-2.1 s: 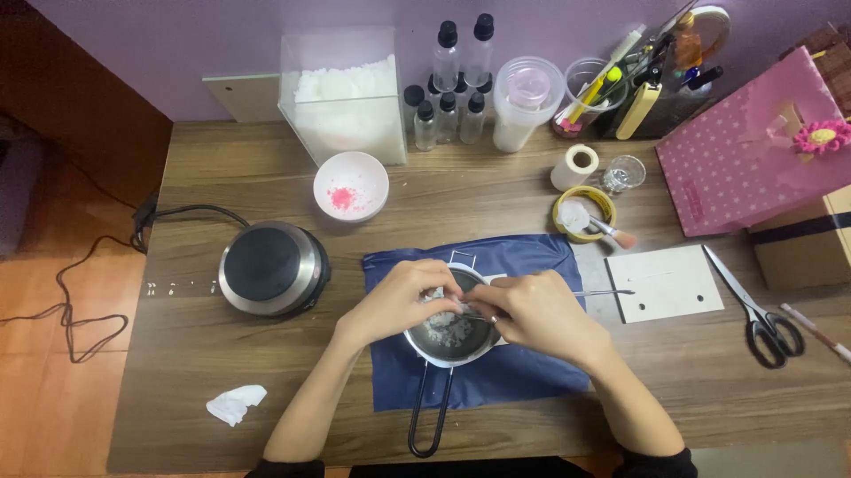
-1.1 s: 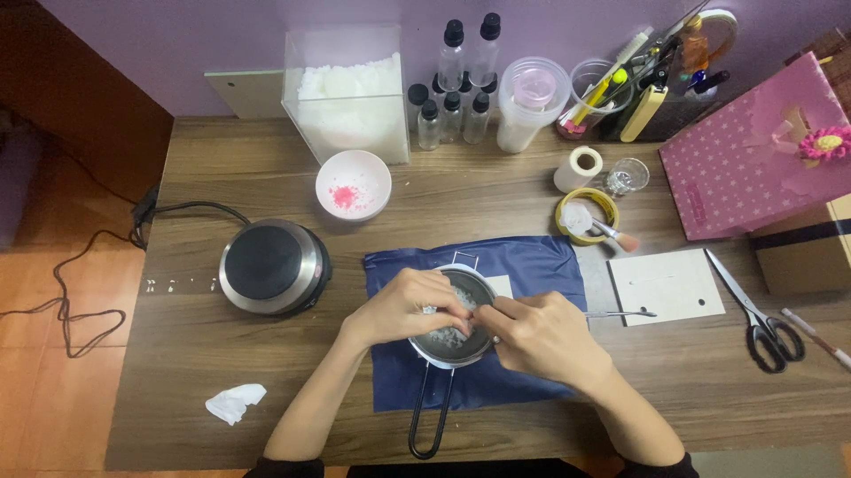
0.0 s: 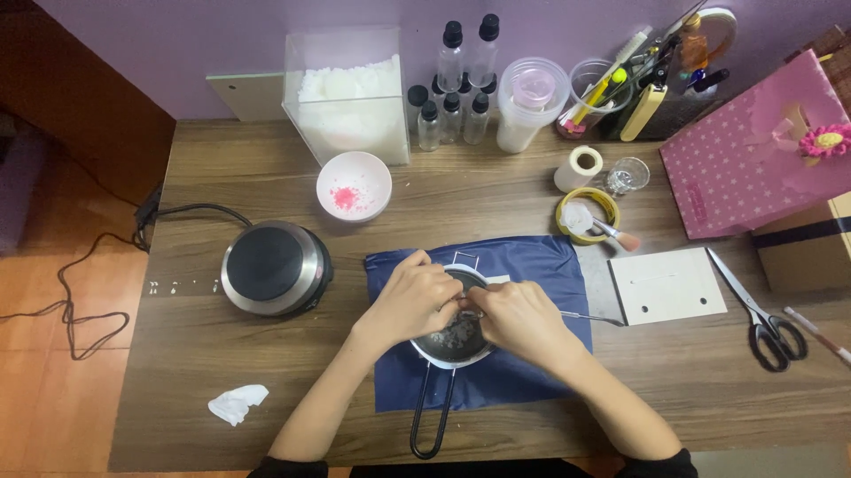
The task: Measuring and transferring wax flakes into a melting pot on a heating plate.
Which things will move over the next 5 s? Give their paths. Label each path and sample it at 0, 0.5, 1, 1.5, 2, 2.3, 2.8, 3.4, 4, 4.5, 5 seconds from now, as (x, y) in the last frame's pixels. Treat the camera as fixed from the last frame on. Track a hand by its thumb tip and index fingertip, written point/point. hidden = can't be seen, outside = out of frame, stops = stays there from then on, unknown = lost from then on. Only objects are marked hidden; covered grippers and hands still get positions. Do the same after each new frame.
thin metal stirring spoon: (548, 311) (560, 297) (565, 302) (565, 308) (566, 301) (552, 288) (562, 300) (546, 303) (533, 297) (532, 297) (523, 300)
left hand: (460, 299)/(451, 304) (453, 290)/(460, 289) (464, 301)/(469, 302) (469, 304)/(479, 304) (470, 302)/(473, 306) (461, 313)/(469, 316) (446, 300)/(451, 298) (440, 312)/(455, 295) (440, 312)/(453, 303) (439, 316)/(454, 306) (441, 321)/(452, 307)
right hand: (492, 311)/(480, 310) (503, 301)/(489, 296) (486, 298)/(491, 308) (503, 309)/(494, 318) (505, 304)/(487, 304) (496, 311)/(488, 304) (489, 334)/(496, 307) (487, 327)/(492, 316) (480, 331)/(493, 318) (480, 330)/(491, 315) (483, 325)/(483, 317)

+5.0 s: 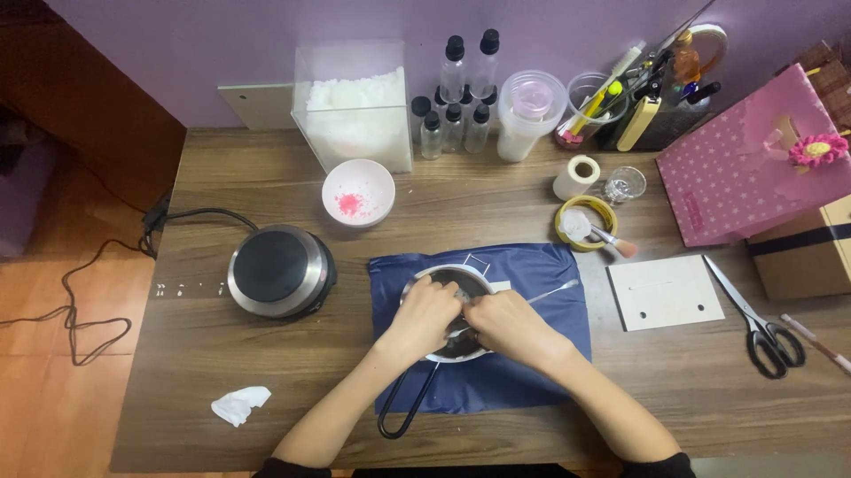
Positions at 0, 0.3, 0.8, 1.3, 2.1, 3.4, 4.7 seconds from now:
thin metal stirring spoon: (523, 304) (520, 306) (520, 309) (521, 309) (523, 307) (536, 299) (567, 257)
right hand: (483, 329)/(483, 320) (483, 323)/(481, 320) (482, 325)/(480, 326) (486, 327)/(478, 323) (490, 323)/(486, 319) (488, 325)/(494, 318) (513, 243)/(513, 280)

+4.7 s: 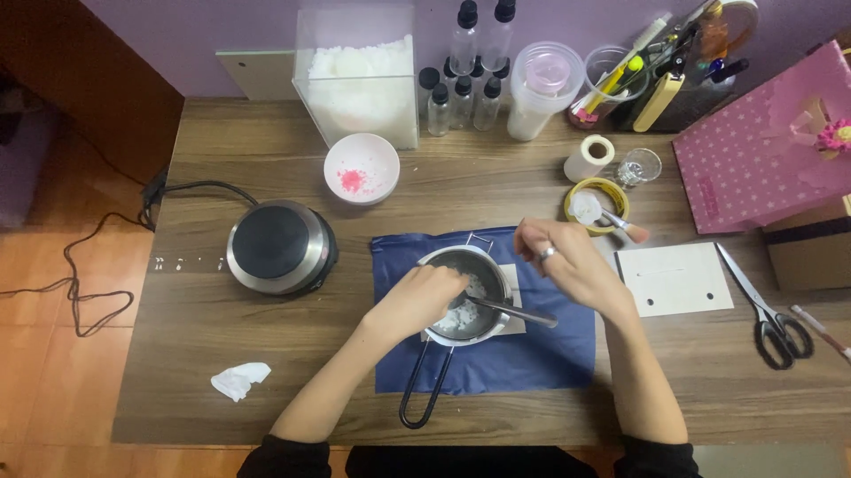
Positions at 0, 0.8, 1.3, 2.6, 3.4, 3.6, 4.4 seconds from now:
thin metal stirring spoon: (580, 240) (560, 257) (565, 261) (573, 296) (583, 297) (589, 303) (582, 283)
left hand: (445, 290)/(455, 294) (455, 284)/(462, 280) (464, 276)/(469, 281) (478, 284)/(485, 279) (477, 287)/(483, 286) (481, 291)/(486, 290) (466, 280)/(483, 284)
right hand: (523, 224)/(521, 262) (522, 243)/(525, 250) (508, 246)/(524, 241) (512, 294)/(502, 304) (509, 294)/(501, 306) (515, 297)/(504, 308) (526, 291)/(506, 297)

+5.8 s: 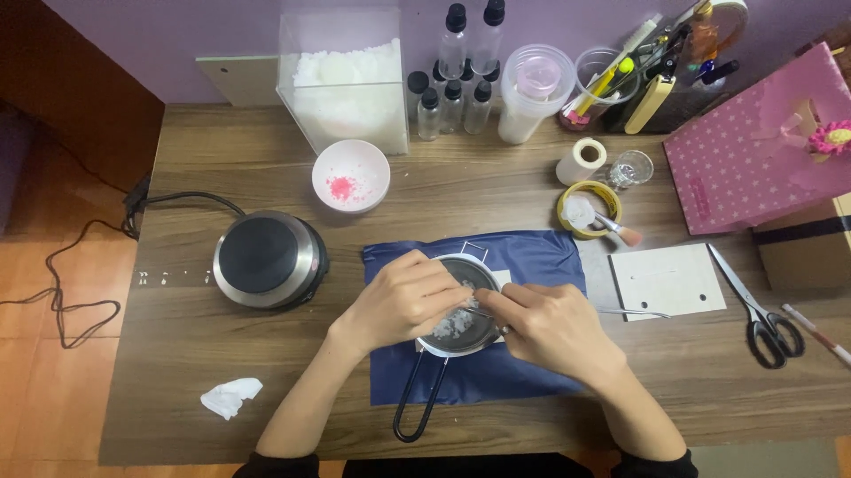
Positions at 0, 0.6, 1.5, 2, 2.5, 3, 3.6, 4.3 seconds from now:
thin metal stirring spoon: (580, 309) (578, 317) (583, 311) (576, 319) (575, 321) (576, 321) (580, 326) (560, 293)
right hand: (506, 308)/(487, 307) (510, 317)/(478, 300) (513, 309)/(499, 315) (495, 312)/(486, 323) (504, 310)/(486, 316) (495, 312)/(487, 323) (498, 316)/(494, 331) (503, 312)/(496, 305)

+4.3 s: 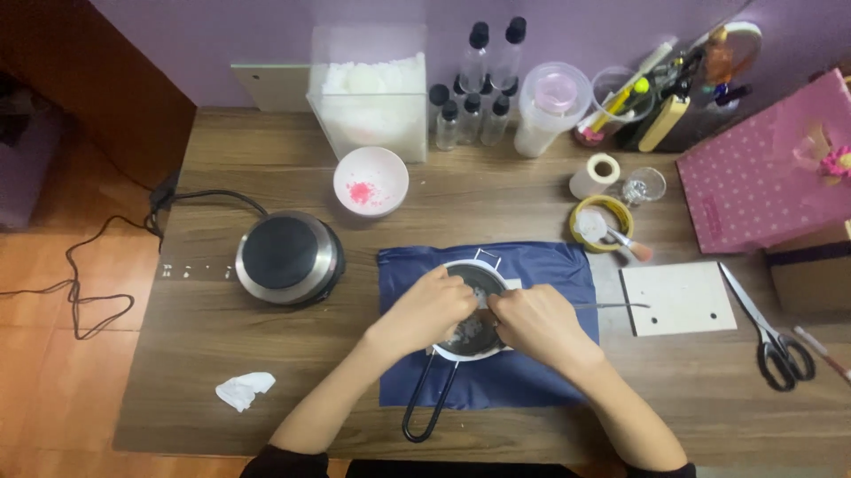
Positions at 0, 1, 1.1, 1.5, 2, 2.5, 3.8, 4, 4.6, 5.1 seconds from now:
thin metal stirring spoon: (569, 305) (568, 290) (570, 292) (572, 310) (549, 310) (545, 316) stops
left hand: (465, 310)/(466, 315) (356, 54)/(339, 51) (367, 71)/(354, 63) (384, 94)/(362, 62) (410, 97)/(389, 72) (394, 96)/(395, 77) (347, 86)/(350, 97) (383, 97)/(361, 91) (334, 72)/(336, 76) (344, 92)/(343, 98)
right hand: (513, 322)/(506, 315) (508, 299)/(503, 300) (505, 308)/(502, 302) (498, 316)/(502, 314) (483, 326)/(490, 318) (494, 332)/(487, 327) (501, 335)/(488, 327) (500, 337)/(487, 328) (497, 337)/(488, 330) (485, 336)/(482, 329)

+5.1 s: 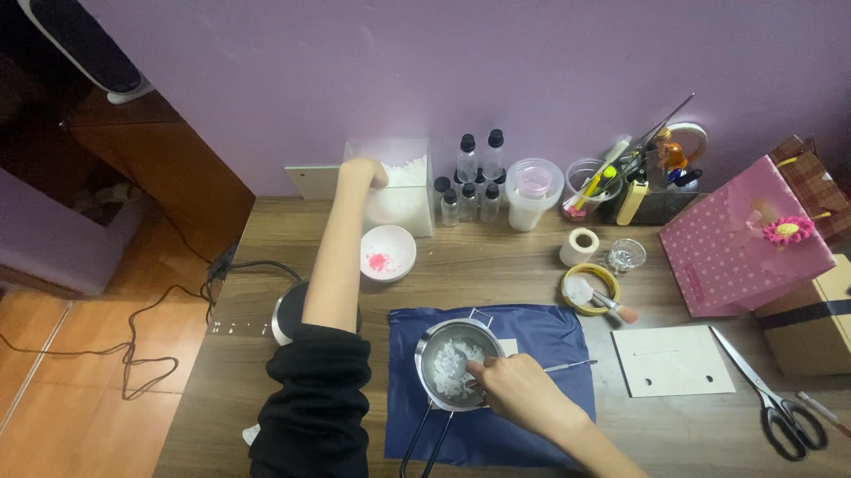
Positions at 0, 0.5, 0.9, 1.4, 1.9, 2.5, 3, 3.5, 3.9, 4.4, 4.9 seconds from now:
thin metal stirring spoon: (536, 370) (535, 373) (534, 373) (534, 373) (530, 374) (548, 358) (548, 360) (547, 362) (542, 364) (547, 359) (550, 356)
handful of white wax flakes: hidden hidden hidden (397, 172) (393, 168) (387, 169) (386, 172) (415, 176) (443, 327) (458, 343) (459, 342)
left hand: (372, 182)/(372, 187) (410, 186)/(395, 177) (415, 187)/(404, 183) (408, 165)/(409, 163) (409, 163)/(406, 161) (399, 161)/(402, 164) (396, 165)/(398, 169) (439, 183)/(440, 187) (458, 339)/(454, 345) (464, 351)/(468, 356) (470, 351)/(476, 348)
right hand: (485, 384)/(482, 377) (483, 387)/(479, 378) (492, 387)/(481, 380) (493, 387)/(479, 377) (488, 392)/(477, 379) (502, 365)/(498, 363) (505, 370)/(492, 352) (496, 370)/(489, 351) (487, 377)/(482, 359) (496, 368)/(497, 357) (498, 366)/(497, 354)

